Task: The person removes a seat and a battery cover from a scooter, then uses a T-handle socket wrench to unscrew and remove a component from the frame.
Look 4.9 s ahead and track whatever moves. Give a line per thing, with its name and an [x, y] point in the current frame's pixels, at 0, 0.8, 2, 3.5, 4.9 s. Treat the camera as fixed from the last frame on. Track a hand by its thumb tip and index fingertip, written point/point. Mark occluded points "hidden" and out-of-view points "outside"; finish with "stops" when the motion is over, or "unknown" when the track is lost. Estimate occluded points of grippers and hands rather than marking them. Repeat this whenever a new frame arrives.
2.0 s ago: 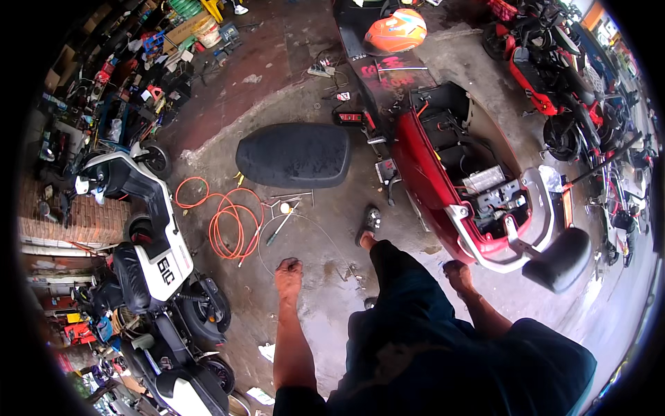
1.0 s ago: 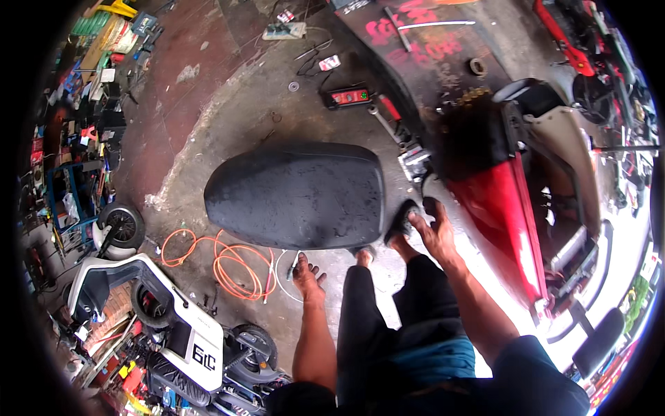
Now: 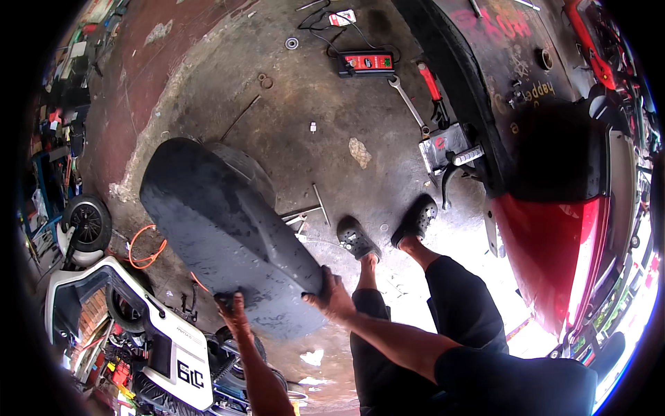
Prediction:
black scooter seat with storage tub: [231, 237] [256, 259] [410, 206] stops
black plug on cable: hidden hidden [341, 101] [561, 79] [547, 89]
left hand: [239, 295]/[218, 291] [301, 283]/[292, 283] [346, 86]/[343, 87] [561, 70]/[548, 75] [547, 82]/[537, 87]
right hand: [302, 301]/[325, 266] [600, 274]/[607, 259] [594, 262]/[598, 246] [591, 101]/[591, 85] [570, 105]/[565, 107]

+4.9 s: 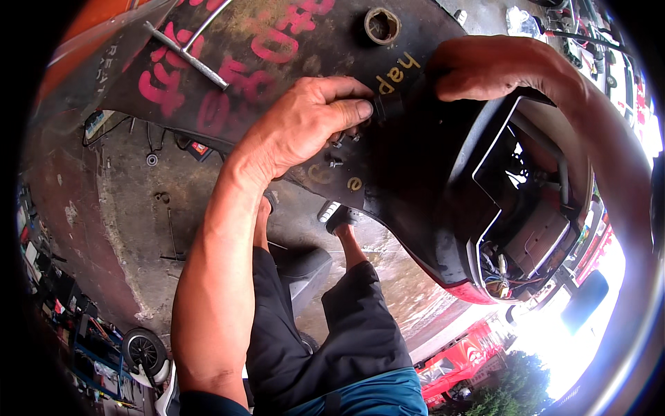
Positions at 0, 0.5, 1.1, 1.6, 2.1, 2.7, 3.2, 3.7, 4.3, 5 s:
black plug on cable: [386, 108] [388, 108] [401, 91] [443, 99] [440, 91] [437, 92] [442, 82] [475, 75] [452, 77] [419, 84]
left hand: [374, 110]/[372, 103] [369, 109]/[373, 105] [383, 91]/[377, 88] [437, 97]/[429, 96] [439, 89]/[434, 89] [438, 96]/[429, 99] [435, 84]/[429, 80] [459, 83]/[447, 78] [452, 84]/[447, 80] [407, 73]/[415, 86]
right hand: [448, 90]/[446, 80] [455, 104]/[461, 96] [475, 133]/[473, 112] [488, 133]/[478, 109] [448, 124]/[454, 100] [457, 134]/[462, 118] [478, 117]/[470, 98] [490, 110]/[478, 82] [483, 114]/[470, 87] [471, 101]/[462, 77]

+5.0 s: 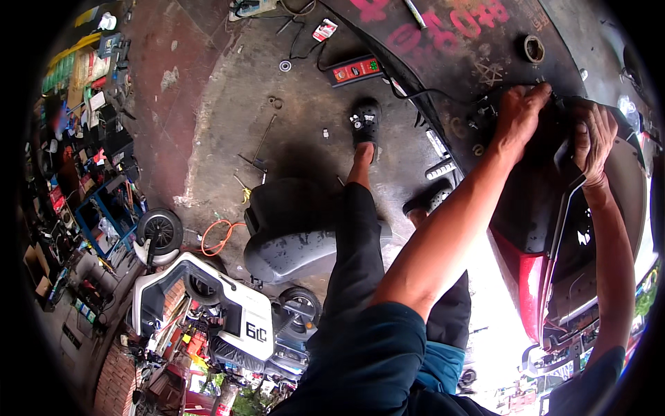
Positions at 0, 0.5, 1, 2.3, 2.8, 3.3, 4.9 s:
black plug on cable: [551, 99] [561, 107] [567, 117] [566, 117] [566, 118] [567, 118] hidden
left hand: [546, 87]/[548, 100] [569, 102]/[567, 101] [576, 109]/[569, 107] [574, 107]/[565, 111] [575, 109]/[566, 112] [575, 109]/[565, 114] [387, 266]/[383, 262]

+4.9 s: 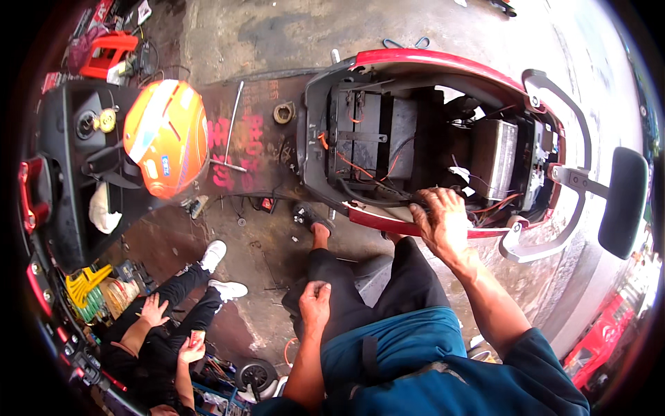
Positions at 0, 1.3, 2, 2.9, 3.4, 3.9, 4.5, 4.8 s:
left hand: [328, 284]/[326, 284] [314, 283]/[308, 279] [349, 368]/[344, 366] [287, 296]/[277, 288] [290, 317]/[284, 312] [259, 320]/[258, 315] [289, 221]/[293, 220] [291, 151]/[298, 152]
right hand: [417, 207]/[424, 192] [412, 202]/[417, 203] [401, 195]/[407, 194] [466, 249]/[465, 242] [474, 251]/[473, 245] [434, 190]/[436, 184] [424, 189]/[428, 186] [425, 191]/[428, 188]

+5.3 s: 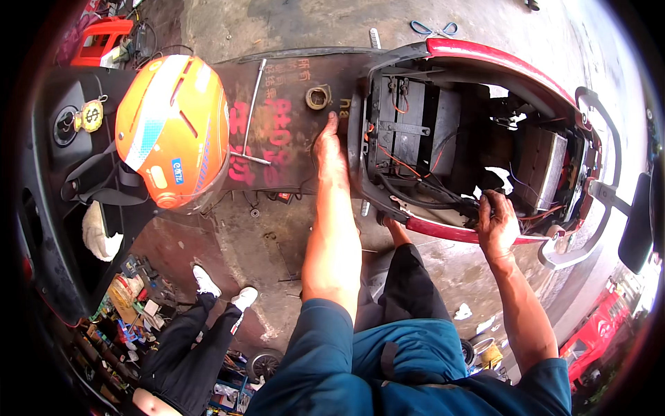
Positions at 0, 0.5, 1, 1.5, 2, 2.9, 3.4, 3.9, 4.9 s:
black plug on cable: [339, 129] [334, 127] [332, 128] [267, 142] [252, 293] [203, 389] [204, 362] [219, 335] hidden
red and black battery tester: [284, 197] [284, 197] [284, 197] [284, 197] [284, 197] [268, 300] [255, 297] [276, 271] [298, 269]
left hand: [331, 110]/[346, 114] [333, 111]/[339, 124] [328, 111]/[336, 122] [255, 131]/[264, 134] [247, 283]/[251, 284] [184, 385]/[189, 382] [193, 358]/[195, 356] [205, 335]/[207, 329] [194, 277]/[219, 240]
right hand: [487, 198]/[488, 192] [490, 198]/[491, 194] [489, 197]/[489, 194] [487, 199]/[488, 195] [489, 194]/[490, 189] [505, 245]/[506, 237] [485, 267]/[484, 263] [479, 294]/[477, 287] [472, 199]/[361, 203]

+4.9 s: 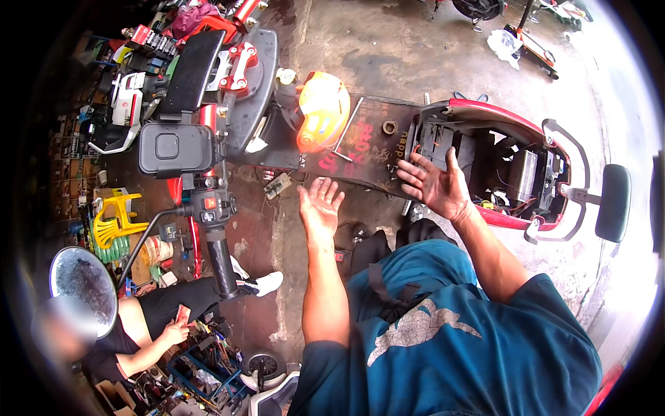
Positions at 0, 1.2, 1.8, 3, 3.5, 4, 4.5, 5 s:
left hand: [299, 189]/[319, 179] [305, 216]/[337, 195] [312, 239]/[340, 215] [324, 258]/[329, 258] [271, 120]/[285, 110] [346, 273]/[345, 273] [355, 282]/[353, 281] [346, 214]/[341, 212]
right hand: [455, 149]/[411, 156] [441, 163]/[396, 172] [453, 160]/[406, 170] [505, 228]/[489, 227] [500, 216]/[488, 215] [497, 206]/[488, 206] [478, 215]/[472, 211] [391, 197]/[397, 186]

